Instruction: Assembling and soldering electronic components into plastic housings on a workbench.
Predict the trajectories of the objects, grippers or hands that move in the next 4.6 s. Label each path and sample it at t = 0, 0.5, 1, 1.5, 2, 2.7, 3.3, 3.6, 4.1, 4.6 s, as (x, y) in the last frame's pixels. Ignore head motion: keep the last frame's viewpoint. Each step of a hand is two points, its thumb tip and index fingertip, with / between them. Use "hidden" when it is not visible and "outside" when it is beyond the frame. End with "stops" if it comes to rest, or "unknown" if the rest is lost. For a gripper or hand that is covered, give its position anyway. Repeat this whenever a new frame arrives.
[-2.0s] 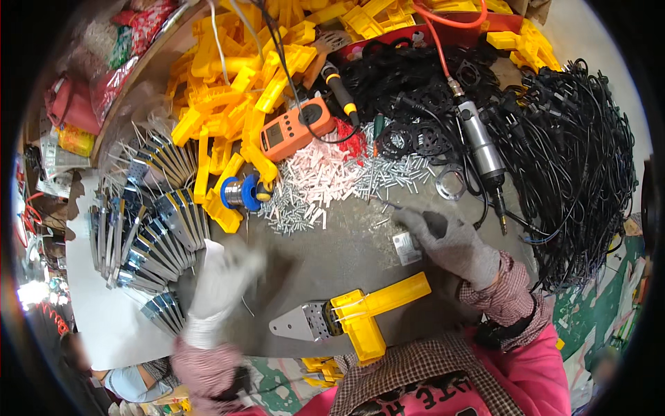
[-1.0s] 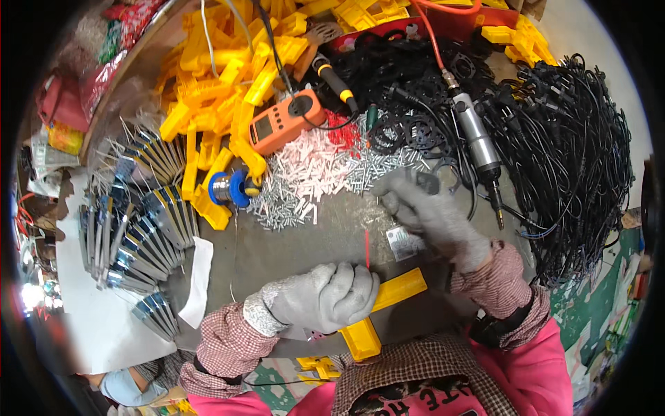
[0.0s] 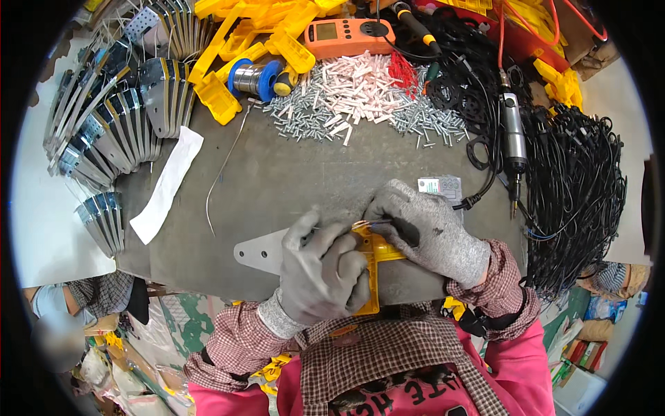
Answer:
yellow housing with metal heating plate: (366, 253) (367, 250) (361, 248) (361, 248) (361, 248) (359, 266) (360, 270) (357, 253) (361, 249) (362, 239)
black power cord: (470, 202) (470, 199) (467, 195) (453, 195) (455, 196) (446, 197) (463, 199) (468, 201) stops
pink insulating sleeve: (361, 224) (373, 212) (361, 193) hidden hidden hidden hidden hidden hidden (359, 212)
left hand: (351, 267)/(354, 262) (351, 219)/(358, 215) (352, 223)/(346, 177) (354, 227)/(358, 211) (355, 225)/(355, 214) (345, 228)/(353, 194) (348, 231)/(373, 192) (348, 221)/(359, 175) (352, 221)/(366, 175) (317, 247)/(343, 234)
right hand: (377, 232)/(372, 216) (382, 202)/(376, 209) (381, 198)/(371, 197) (380, 210)/(372, 195) (371, 225)/(366, 207) (370, 239)/(362, 222) (385, 228)/(376, 206) (383, 230)/(371, 206) (381, 230)/(380, 211) (373, 210)/(370, 211)

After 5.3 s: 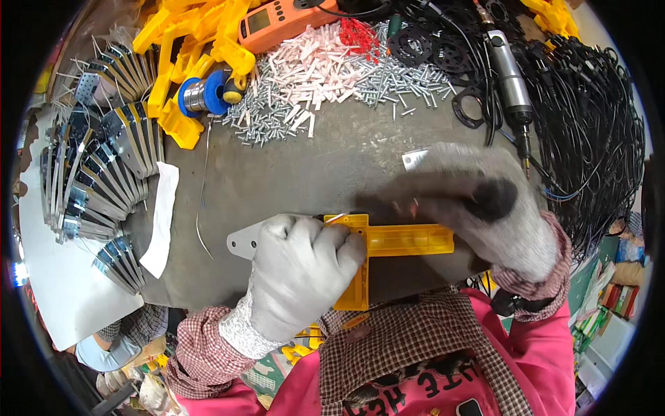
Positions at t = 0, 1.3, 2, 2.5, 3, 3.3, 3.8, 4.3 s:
yellow housing with metal heating plate: (359, 241) (343, 241) (350, 253) (339, 243) (352, 240) (349, 242) (346, 234) (346, 234)
black power cord: (488, 140) (467, 165) (461, 171) (463, 170) (473, 163) (477, 150) (456, 179) (456, 179)
black and yellow soldering iron: outside outside outside outside outside outside outside (393, 37)
solder wire on blue spool: (204, 95) (204, 95) (204, 95) (204, 95) (204, 95) (204, 95) (217, 100) (202, 96)
left hand: (336, 256)/(344, 242) (331, 235)/(324, 222) (323, 234)/(327, 218) (340, 227)/(333, 193) (324, 218)/(331, 186) (311, 235)/(330, 206) (206, 238)/(207, 225) (303, 191)/(308, 183)
right hand: (408, 224)/(381, 192) (369, 225)/(352, 201) (355, 232)/(343, 208) (360, 227)/(343, 200) (372, 216)/(357, 200) (370, 228)/(352, 200) outside (405, 4)/(386, 27)

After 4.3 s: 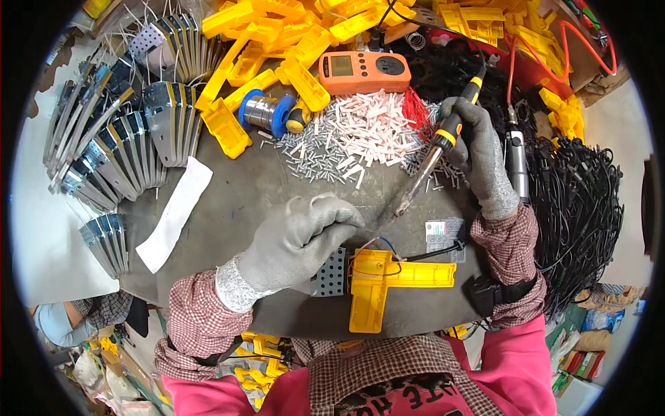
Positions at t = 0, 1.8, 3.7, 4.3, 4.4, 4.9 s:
yellow housing with metal heating plate: (364, 276) (364, 276) (364, 276) (374, 293) (377, 288) (372, 279)
black power cord: (455, 246) (455, 246) (455, 246) (432, 248) (429, 257) (474, 237)
black and yellow soldering iron: (450, 129) (443, 158) (516, 105) (430, 61) stops
solder wire on blue spool: (265, 112) (263, 130) stops
left hand: (343, 233)/(352, 227) (353, 268)/(364, 259) (352, 281)/(367, 276) (418, 254)/(418, 245) (409, 273)/(411, 265) (364, 275)/(370, 263)
right hand: (463, 100)/(441, 113) (454, 115)/(434, 129) (525, 102)/(515, 94) (448, 242)/(435, 213) (452, 255)/(452, 233) (411, 277)/(407, 261)

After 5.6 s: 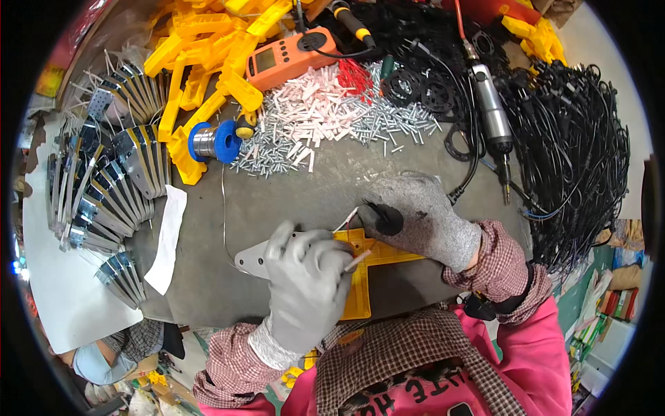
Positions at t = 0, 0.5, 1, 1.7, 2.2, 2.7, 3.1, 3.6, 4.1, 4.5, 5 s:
yellow housing with metal heating plate: (353, 255) (352, 258) (326, 240) (347, 230) (333, 245) (342, 272) (320, 241) (339, 267) (322, 232) (324, 234) (330, 230)
black power cord: (455, 194) (477, 177) (443, 204) (443, 204) (443, 204) (443, 204) (443, 204) (424, 195) (402, 204) (371, 221) (433, 178)
green and orange screwdriver: (386, 71) (386, 71) (386, 71) (414, 224) (355, 243) (401, 153) (428, 95) stops
pink insulating sleeve: (350, 216) (324, 207) (324, 207) (324, 207) (324, 207) (324, 207) (324, 207) hidden hidden hidden hidden
left hand: (340, 268)/(344, 263) (345, 274)/(355, 255) (336, 277)/(333, 254) (365, 278)/(349, 247) (344, 274)/(327, 239) (443, 225)/(460, 97) (337, 287)/(335, 254) (367, 235)/(357, 201) (335, 261)/(336, 247) (344, 261)/(339, 250) (366, 282)/(349, 247)
right hand: (372, 222)/(373, 205) (382, 228)/(366, 210) (399, 55)/(380, 55) (385, 247)/(376, 227) (351, 257)/(329, 235) (345, 237)/(322, 203) (429, 193)/(427, 151) (450, 204)/(435, 177) (422, 211)/(409, 194) (411, 230)/(380, 215) (370, 235)/(326, 219)

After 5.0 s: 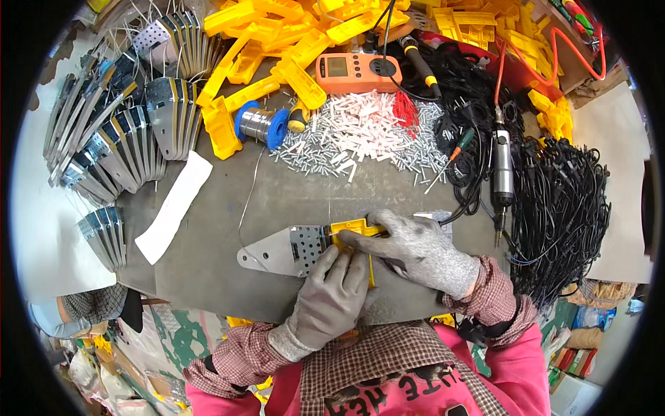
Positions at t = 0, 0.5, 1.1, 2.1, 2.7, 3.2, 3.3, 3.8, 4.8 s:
yellow housing with metal heating plate: (345, 239) (346, 242) (346, 242) (309, 242) (313, 243) (321, 236) (322, 235) (321, 236) (323, 253)
yellow housing cover: (301, 84) (394, 126) (524, 220) (368, 246) (345, 245) (355, 239) (355, 239) (357, 244) (359, 253)
black power cord: (455, 215) (440, 203) stops
white paper strip: (175, 208) (175, 208) (175, 208) (175, 208) (175, 208) (175, 208) (175, 208) (175, 208) (150, 295)
left hand: (370, 292)/(364, 258) (385, 307)/(364, 273) (376, 302)/(363, 270) (388, 295)/(385, 232) (289, 157)/(289, 146) (334, 310)/(349, 301) (332, 310)/(350, 299) (312, 284)/(329, 262) (211, 287)/(190, 266)
right hand: (385, 251)/(352, 228) (298, 91)/(293, 78) (484, 199)/(480, 162) (389, 210)/(393, 199) (309, 139)/(311, 134) (379, 308)/(376, 292) (380, 308)/(376, 292) (374, 284)/(380, 270) (395, 163)/(396, 163)

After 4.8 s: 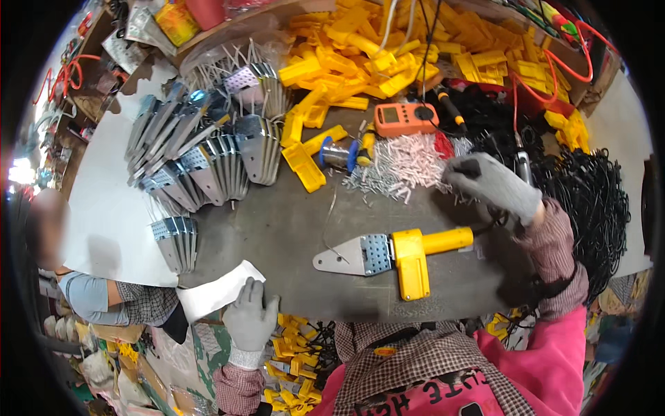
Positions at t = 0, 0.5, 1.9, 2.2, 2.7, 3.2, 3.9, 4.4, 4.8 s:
yellow housing with metal heating plate: (387, 253) (387, 253) (387, 253) (387, 253) (383, 255) (380, 256) (383, 258) (370, 251) (379, 249)
yellow housing cover: (414, 255) (414, 255) (414, 255) (414, 255) (413, 281) (409, 260) (413, 258) (432, 263) (427, 273)
white paper strip: (220, 291) (270, 207) (275, 203) stops
silver pneumatic screwdriver: (523, 168) (523, 168) (523, 168) (523, 168) (523, 168) (523, 168) (523, 168) (546, 174) (553, 200)
left hand: (278, 295)/(260, 275) (300, 254)/(292, 221) (354, 173)/(356, 161) (395, 199)/(392, 194) (455, 242)/(455, 232) (396, 211)/(399, 200) (394, 236)/(406, 230) (443, 261)/(451, 237) (455, 253)/(457, 232)
right hand: (442, 184)/(443, 185) (411, 202)/(409, 198) (379, 161)/(374, 156) (415, 164)/(414, 154) (459, 260)/(460, 251) (458, 259)/(463, 250) (473, 248)/(475, 227) (535, 196)/(553, 171) (570, 206)/(548, 172)

